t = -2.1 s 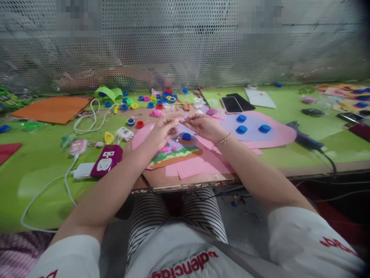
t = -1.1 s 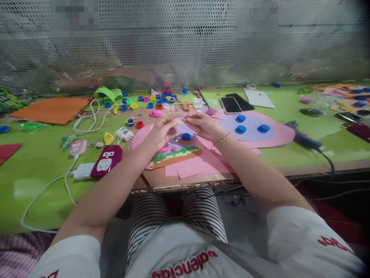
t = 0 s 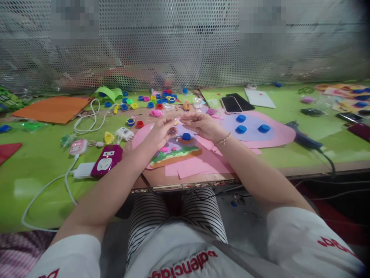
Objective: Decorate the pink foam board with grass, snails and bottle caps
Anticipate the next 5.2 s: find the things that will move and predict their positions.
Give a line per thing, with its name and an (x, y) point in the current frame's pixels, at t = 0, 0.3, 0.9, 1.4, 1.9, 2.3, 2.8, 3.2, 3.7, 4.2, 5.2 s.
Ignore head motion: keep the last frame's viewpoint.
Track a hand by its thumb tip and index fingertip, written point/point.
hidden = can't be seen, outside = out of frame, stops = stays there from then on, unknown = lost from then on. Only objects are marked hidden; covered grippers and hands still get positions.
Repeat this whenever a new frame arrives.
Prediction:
left hand: (177, 121)/(173, 121) (177, 122)/(173, 121) (178, 121)/(173, 122) (177, 121)/(173, 122) (179, 122)/(174, 122) (181, 124)/(176, 122) (180, 126)/(177, 121) (180, 125)/(180, 121) stops

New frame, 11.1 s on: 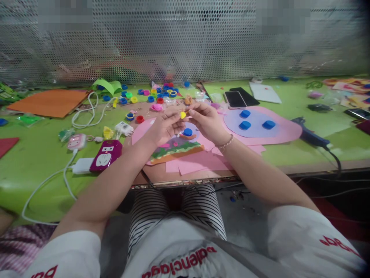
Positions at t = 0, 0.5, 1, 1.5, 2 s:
right hand: (189, 112)/(189, 112) (186, 116)/(187, 113) (190, 117)/(185, 118) stops

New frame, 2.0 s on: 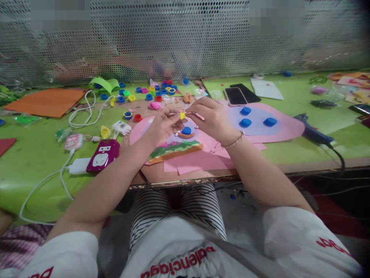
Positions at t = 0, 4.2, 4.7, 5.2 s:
small yellow clay piece: (182, 116) (173, 110) stops
pale pink craft tool: (198, 117) (207, 129) stops
left hand: (183, 114)/(179, 114) (173, 108)/(171, 108) (172, 110)/(171, 110) (173, 111)/(173, 109)

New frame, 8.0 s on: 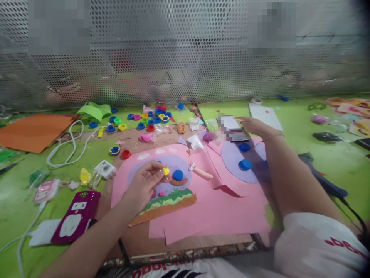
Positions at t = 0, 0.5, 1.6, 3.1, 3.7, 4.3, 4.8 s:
small yellow clay piece: (166, 171) (166, 170) (165, 171) (170, 179) (172, 181) (175, 182) hidden
left hand: (167, 172)/(163, 169) (166, 171)/(163, 168) (166, 172)/(162, 168) (176, 183)/(173, 175) (177, 183)/(176, 180) stops

